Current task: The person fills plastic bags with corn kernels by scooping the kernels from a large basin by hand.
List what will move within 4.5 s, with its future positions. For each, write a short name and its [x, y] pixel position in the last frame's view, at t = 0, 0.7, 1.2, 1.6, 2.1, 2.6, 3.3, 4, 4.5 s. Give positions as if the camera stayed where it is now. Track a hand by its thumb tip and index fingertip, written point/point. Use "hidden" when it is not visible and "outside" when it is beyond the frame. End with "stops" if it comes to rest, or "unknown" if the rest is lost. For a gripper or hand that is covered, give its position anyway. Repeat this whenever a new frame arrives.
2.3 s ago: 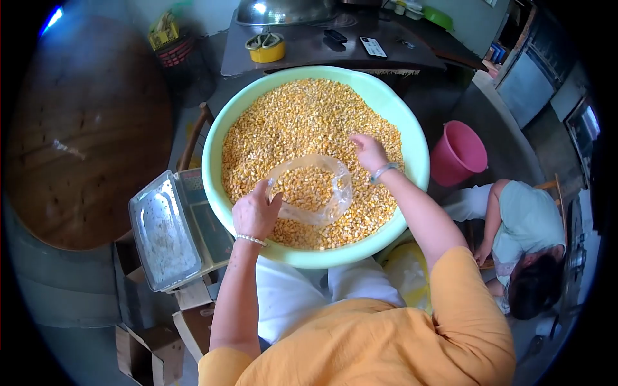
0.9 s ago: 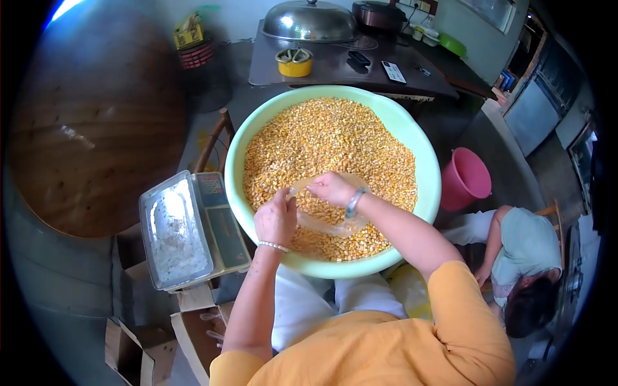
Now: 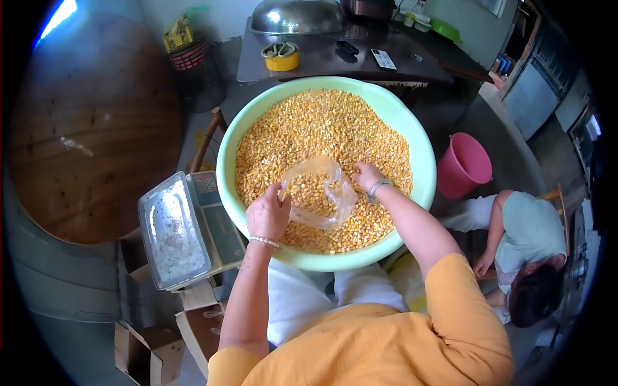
left hand: [288, 198]/[279, 187] [286, 198]/[280, 190] [286, 197]/[278, 190] [285, 200]/[280, 192] [285, 198]/[280, 199] stops
right hand: [352, 173]/[353, 167] [344, 180]/[349, 186] [346, 142]/[346, 154] [302, 175]/[305, 180] [344, 164]/[334, 165] [348, 181]/[351, 180] [350, 174]/[354, 180] [299, 181]/[305, 185] [340, 150]/[332, 146]

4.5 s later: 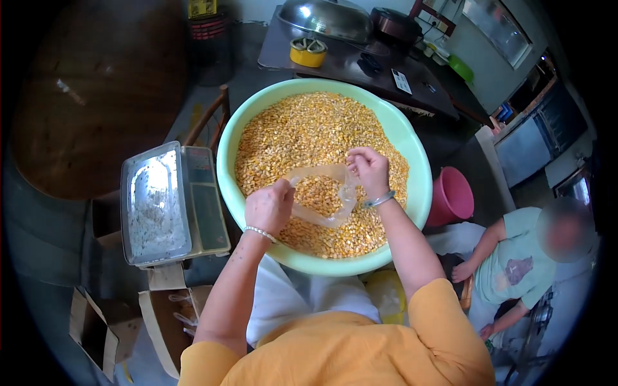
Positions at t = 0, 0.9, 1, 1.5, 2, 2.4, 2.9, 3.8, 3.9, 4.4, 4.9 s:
clear plastic bag with corn kernels: [320, 195] [325, 195] [323, 194] [322, 198] [319, 194] [328, 182] [336, 203] [320, 207] [319, 206] [320, 201] [311, 205]
left hand: [291, 190]/[284, 194] [293, 192]/[286, 194] [291, 191]/[284, 194] [291, 187]/[280, 194] [290, 187]/[281, 193] [281, 142]/[289, 150] [303, 211]/[304, 193] [288, 212]/[286, 201] [288, 205]/[287, 195] [292, 205]/[291, 190] [288, 208]/[280, 184]
right hand: [353, 157]/[347, 152] [348, 189]/[349, 192] [357, 176]/[358, 182] [298, 182]/[301, 184] [349, 188]/[352, 185] [366, 155]/[361, 156] [381, 184]/[377, 173] [357, 195]/[354, 191] [344, 201]/[344, 200] [345, 189]/[349, 201] [291, 180]/[294, 188]

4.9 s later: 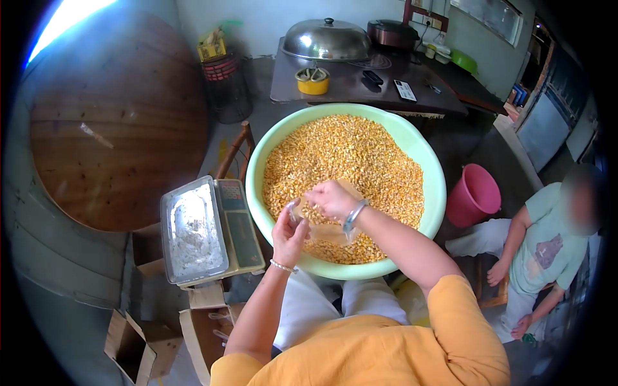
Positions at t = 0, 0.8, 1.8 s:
clear plastic bag with corn kernels: [326, 216] [337, 216] [349, 210]
left hand: [306, 220]/[298, 201] [315, 222]/[315, 216] [342, 214]/[342, 213]
right hand: [308, 197]/[312, 204] [367, 225]/[362, 223] [371, 201]/[373, 186]

